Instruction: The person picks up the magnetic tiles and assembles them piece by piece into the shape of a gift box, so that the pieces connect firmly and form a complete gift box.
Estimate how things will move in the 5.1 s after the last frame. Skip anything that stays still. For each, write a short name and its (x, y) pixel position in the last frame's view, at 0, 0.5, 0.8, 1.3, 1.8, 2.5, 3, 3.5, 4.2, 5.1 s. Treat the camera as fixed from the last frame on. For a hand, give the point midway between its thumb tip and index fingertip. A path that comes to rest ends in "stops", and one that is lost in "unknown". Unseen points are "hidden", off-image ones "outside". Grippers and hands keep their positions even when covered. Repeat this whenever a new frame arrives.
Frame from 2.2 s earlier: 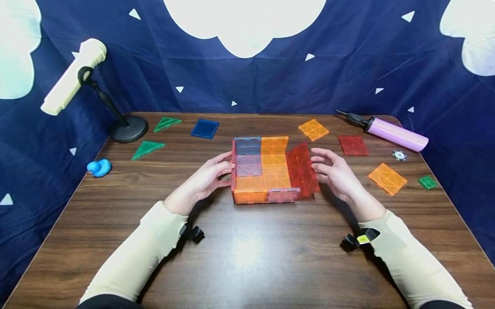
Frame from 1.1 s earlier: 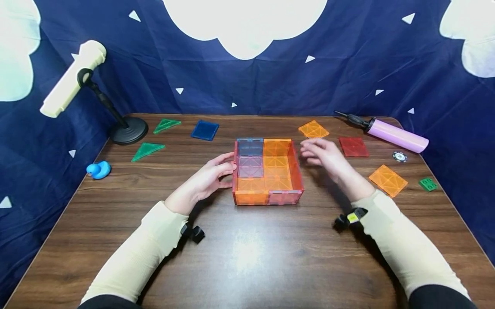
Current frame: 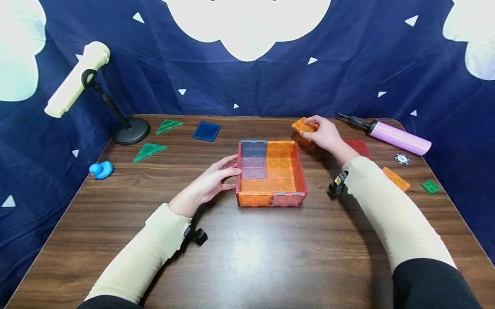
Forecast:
orange square tile: (305, 127) (263, 139) (251, 149) stops
red square tile: (358, 148) (358, 148) (358, 148) (358, 148) (358, 148) (356, 148) (352, 148) (322, 138) (288, 148) (284, 151)
left hand: (233, 162) (233, 162) (233, 162) (232, 162) (232, 152) (237, 151) stops
right hand: (298, 128) (255, 141) (240, 152) (241, 155) (264, 137) (349, 149) (345, 149) (317, 140) (282, 150) (276, 152)

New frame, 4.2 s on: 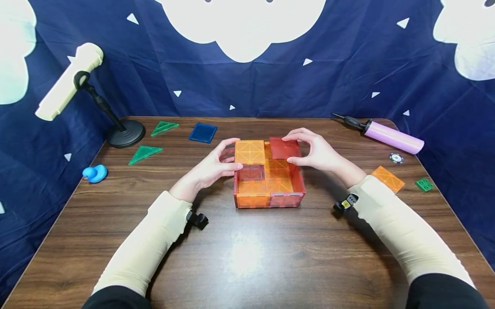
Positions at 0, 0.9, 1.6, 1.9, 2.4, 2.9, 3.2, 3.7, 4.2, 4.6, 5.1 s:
orange square tile: (387, 180) (387, 180) (387, 180) (387, 181) (383, 181) (350, 161) (310, 159) (257, 174) (252, 178) stops
right hand: (279, 150) (273, 153) (325, 147) (378, 165) (376, 180) (343, 161) (303, 161) (249, 178) (243, 182) (243, 182) (274, 149)

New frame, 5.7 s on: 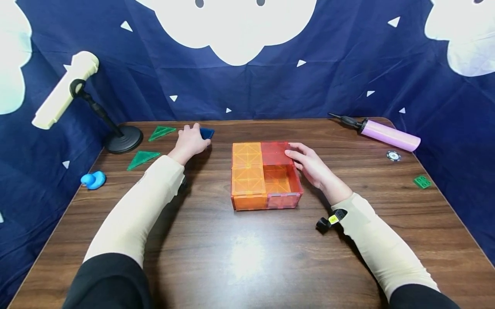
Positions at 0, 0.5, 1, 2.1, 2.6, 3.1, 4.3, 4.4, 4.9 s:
blue square tile: (204, 134) (206, 135) (220, 126) (284, 179) (277, 152) stops
left hand: (196, 132) (198, 132) (212, 128) (278, 185) (268, 175) (230, 146) (219, 156) (221, 154) (221, 164)
right hand: (280, 148) (280, 148) (280, 148) (282, 147) (282, 148) (290, 169) (283, 167) (283, 172) (287, 164)

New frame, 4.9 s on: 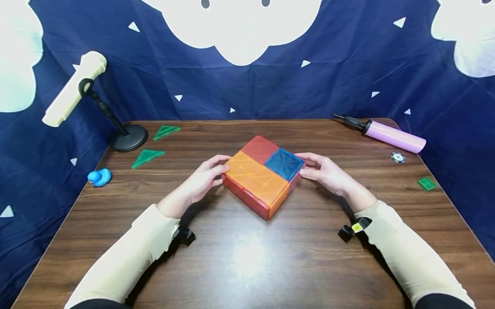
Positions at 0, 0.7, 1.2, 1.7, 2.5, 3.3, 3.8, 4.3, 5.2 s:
green triangle tile: (147, 157) (147, 157) (175, 161) (201, 165) (205, 170) (225, 145) (253, 157) stops
left hand: (224, 163) (219, 177) unknown
right hand: (291, 164) (287, 146) stops

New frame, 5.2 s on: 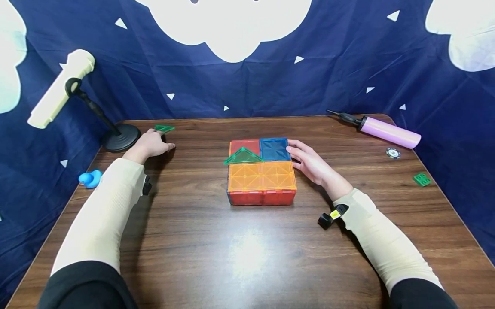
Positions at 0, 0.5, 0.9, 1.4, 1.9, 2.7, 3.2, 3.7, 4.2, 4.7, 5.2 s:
green triangle tile: (162, 130) (183, 144) (201, 163) (210, 185) (210, 190) (210, 193) (198, 163) (246, 128) (271, 142) (279, 150) (279, 152)
left hand: (160, 140) (179, 156) (195, 179) (204, 209) (197, 187) (198, 191) (186, 161) (233, 125) (258, 138) (265, 147) (266, 149)
right hand: (280, 144) (280, 144) (280, 144) (280, 144) (280, 144) (279, 144) (279, 144) (283, 150) (283, 164) stops

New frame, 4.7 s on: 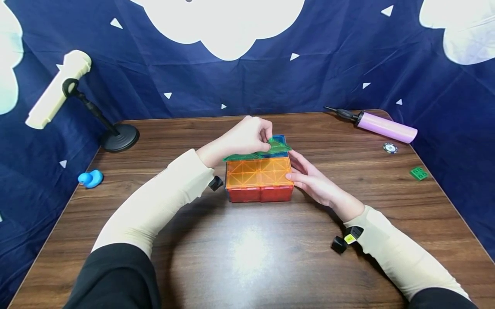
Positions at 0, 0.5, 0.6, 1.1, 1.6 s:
left hand: (262, 144) (263, 146) (263, 146) (264, 150) (237, 134)

